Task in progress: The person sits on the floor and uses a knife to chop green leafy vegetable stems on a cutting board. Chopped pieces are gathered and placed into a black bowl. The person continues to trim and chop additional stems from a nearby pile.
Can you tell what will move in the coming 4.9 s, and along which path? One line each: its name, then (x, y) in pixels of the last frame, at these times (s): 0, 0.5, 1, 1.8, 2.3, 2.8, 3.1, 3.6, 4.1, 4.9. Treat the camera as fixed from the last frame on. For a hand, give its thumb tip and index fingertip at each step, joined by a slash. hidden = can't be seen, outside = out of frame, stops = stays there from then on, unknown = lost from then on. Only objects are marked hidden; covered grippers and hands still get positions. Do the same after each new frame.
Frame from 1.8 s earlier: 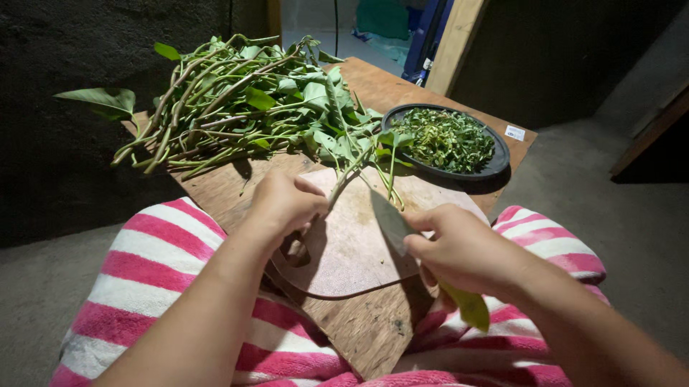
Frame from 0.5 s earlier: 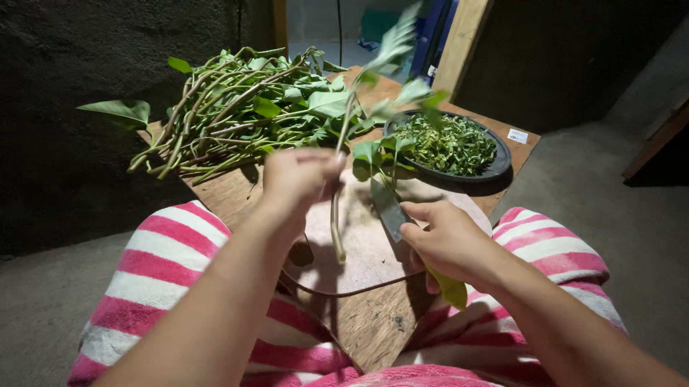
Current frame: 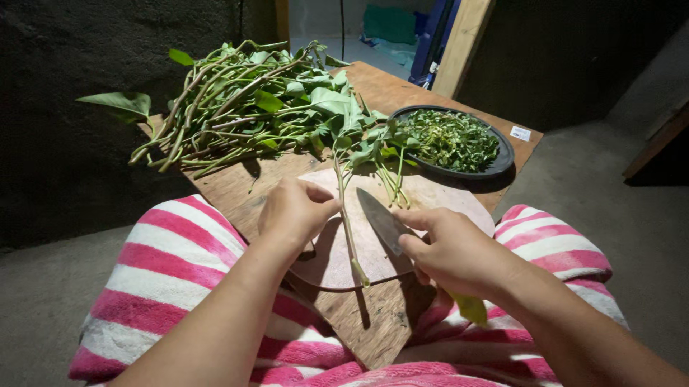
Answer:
knife with yellow-green handle: (418, 255) (410, 252) (407, 251) (394, 240) (413, 220) (421, 225) (431, 224) (425, 241) (411, 245) (401, 257)
long water spinach stem: (344, 213) (342, 217) (342, 217) (342, 218) (327, 196) (343, 206) (332, 191) (335, 229) (337, 236) (343, 236)
left hand: (340, 205)/(330, 201) (338, 209)/(330, 203) (338, 209)/(332, 205) (337, 206)/(328, 203) (325, 199)/(321, 195) (347, 187)/(347, 179) (335, 177)/(336, 165) (337, 204)/(333, 201) (341, 219)/(329, 218) (338, 216)/(333, 216)
right hand: (397, 238)/(383, 208) (385, 236)/(378, 209) (380, 235)/(374, 212) (376, 230)/(368, 235) (393, 210)/(380, 198) (408, 209)/(392, 214) (416, 209)/(404, 195) (400, 222)/(391, 206) (391, 232)/(381, 211) (392, 245)/(398, 262)

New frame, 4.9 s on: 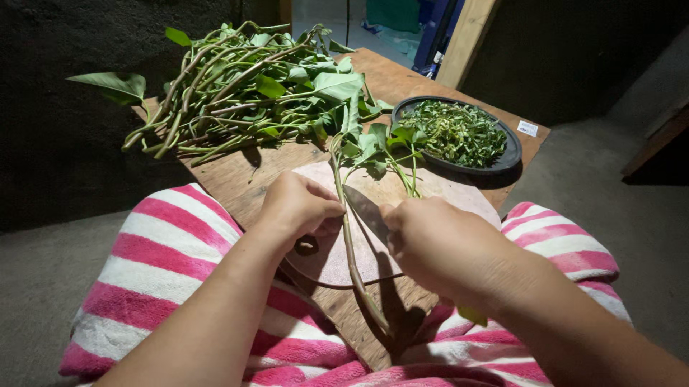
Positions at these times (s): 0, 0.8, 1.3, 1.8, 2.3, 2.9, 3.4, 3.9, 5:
knife with yellow-green handle: (409, 254) (404, 235) (426, 236) (428, 222) (452, 231) (425, 231) (430, 230) (431, 232) (427, 228)
long water spinach stem: (347, 229) (344, 229) (343, 218) (331, 207) (319, 209) (316, 235) (318, 231) hidden (340, 210)
left hand: (342, 208)/(337, 208) (350, 203)/(332, 210) (343, 187)/(336, 185) (339, 158)/(346, 168) (328, 172)/(325, 168) (350, 188)/(352, 187) (371, 161)/(377, 158) (389, 163)/(390, 142) (385, 148)/(404, 136)
right hand: (400, 240)/(405, 258) (379, 224)/(366, 226) (402, 222)/(391, 199) (413, 207)/(403, 192) (437, 214)/(424, 195) (413, 218)/(405, 206) (416, 211)/(402, 202) stops

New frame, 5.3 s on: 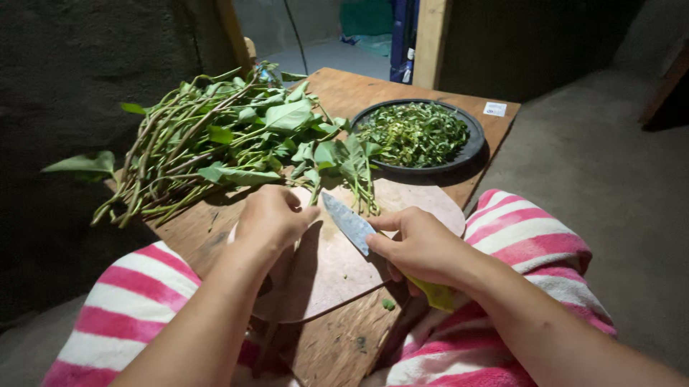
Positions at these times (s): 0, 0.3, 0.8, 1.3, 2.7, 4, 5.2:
knife with yellow-green handle: (384, 252) (379, 264) (378, 273) (384, 280) (356, 281) (352, 270) (365, 264)
long water spinach stem: (289, 258) (288, 244) (298, 279) (312, 284) (310, 287) (307, 286) (299, 283)
left hand: (311, 212)/(295, 205) (300, 199)/(298, 191) (299, 237)/(292, 227) (307, 234)/(308, 228) (303, 239)/(300, 235) (302, 237)/(297, 235) (296, 230)/(297, 231)
right hand: (364, 239)/(350, 225) (361, 251)/(349, 241) (356, 258)/(350, 250) (353, 263)/(351, 235) (325, 268)/(340, 279) (322, 259)/(322, 266) (345, 255)/(338, 262)

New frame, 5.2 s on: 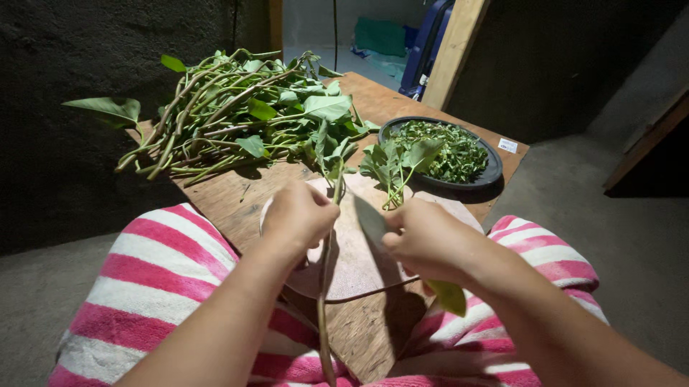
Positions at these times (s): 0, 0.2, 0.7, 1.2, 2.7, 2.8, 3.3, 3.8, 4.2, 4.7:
knife with yellow-green handle: (405, 253) (419, 253) (416, 257) (412, 257) (384, 241) (381, 242) (417, 252) (413, 254) (401, 257) (400, 259)
long water spinach stem: (325, 263) (330, 244) (319, 263) (331, 270) (334, 275) (334, 276) (323, 262) (313, 279) (309, 285) (308, 292)
left hand: (331, 212)/(329, 213) (347, 186)/(351, 188) (329, 210)/(330, 210) (325, 218)/(320, 203) (332, 226)/(323, 220) (332, 225)/(322, 220) (332, 197)/(326, 176) (323, 230)/(322, 217) stops
right hand: (388, 241)/(377, 247) (402, 235)/(396, 246) (393, 240)/(383, 226) (389, 245)/(381, 222) (361, 239)/(368, 248) (372, 241)/(366, 244) (402, 241)/(382, 222) (392, 243)/(379, 220) (379, 247)/(373, 219) (380, 247)/(373, 219)

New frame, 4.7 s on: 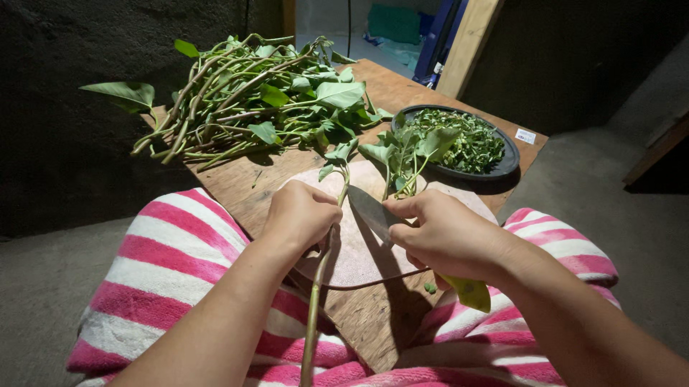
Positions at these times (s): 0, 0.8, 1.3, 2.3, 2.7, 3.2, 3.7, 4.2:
knife with yellow-green handle: (412, 246) (382, 258) (399, 247) (400, 241) (399, 243) (398, 230) (371, 232) (351, 210)
long water spinach stem: (319, 277) (306, 281) (281, 279) (282, 280) (281, 280) (283, 278) (227, 249) (283, 184)
left hand: (334, 214)/(335, 208) (337, 212)/(333, 208) (325, 207)/(328, 210) (326, 211)/(328, 210) (325, 212)/(329, 211) (327, 213)/(329, 209) (303, 173)/(297, 180) (304, 157)/(296, 150)
right hand: (392, 233)/(385, 206) (366, 247)/(367, 240) (374, 237)/(376, 247) (379, 234)/(378, 229) (377, 232)/(383, 238) (382, 227)/(385, 228) (373, 227)/(357, 221) (351, 227)/(342, 203)

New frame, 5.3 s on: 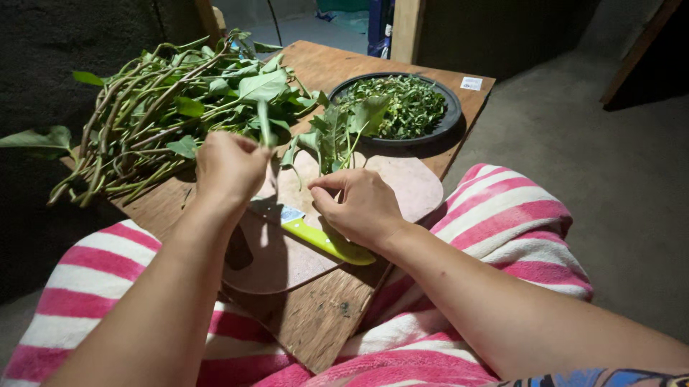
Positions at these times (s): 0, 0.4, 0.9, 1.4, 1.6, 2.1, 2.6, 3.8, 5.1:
narrow leaf with stalk: (265, 129) (278, 122) (246, 118) (205, 129) (194, 130) (222, 132) (216, 135) (217, 132) (231, 134)
left hand: (267, 155)/(261, 156) (275, 130)/(275, 136) (275, 143)/(279, 143) (270, 151)/(269, 153) (267, 154)/(264, 156) (270, 161)/(267, 161) (277, 158)/(281, 157) (282, 158)/(286, 154) (291, 167)/(296, 163)
right hand: (315, 192)/(313, 187) (316, 200)/(313, 196) (322, 187)/(316, 193) (289, 179)/(303, 172) (298, 181)/(307, 181) (298, 184)/(304, 181) (277, 157)/(279, 162) (282, 165)/(287, 164) (302, 152)/(305, 154)

